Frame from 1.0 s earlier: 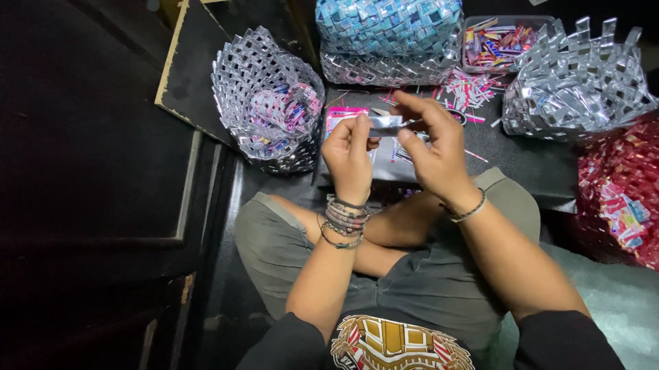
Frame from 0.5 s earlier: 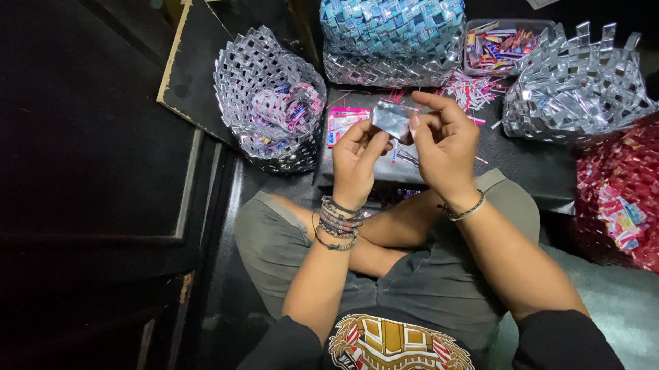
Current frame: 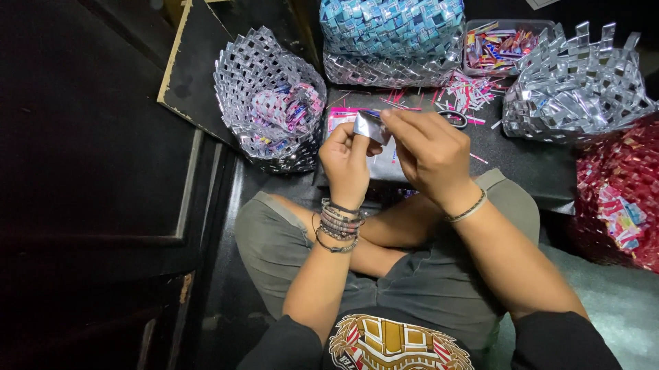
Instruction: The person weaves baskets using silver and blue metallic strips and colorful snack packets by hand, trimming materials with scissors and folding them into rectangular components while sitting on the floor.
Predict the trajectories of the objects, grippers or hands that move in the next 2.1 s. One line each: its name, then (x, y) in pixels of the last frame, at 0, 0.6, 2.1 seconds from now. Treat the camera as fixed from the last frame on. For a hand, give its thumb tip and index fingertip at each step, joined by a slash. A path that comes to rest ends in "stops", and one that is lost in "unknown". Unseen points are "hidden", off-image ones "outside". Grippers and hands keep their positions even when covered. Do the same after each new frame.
silver foil snack wrapper piece: (371, 127) (373, 147) (431, 160)
left hand: (367, 127)/(372, 134) (361, 138)/(371, 145) (411, 140)/(412, 145)
right hand: (400, 126)/(382, 117) (388, 148)/(394, 154) (427, 169)/(447, 122)

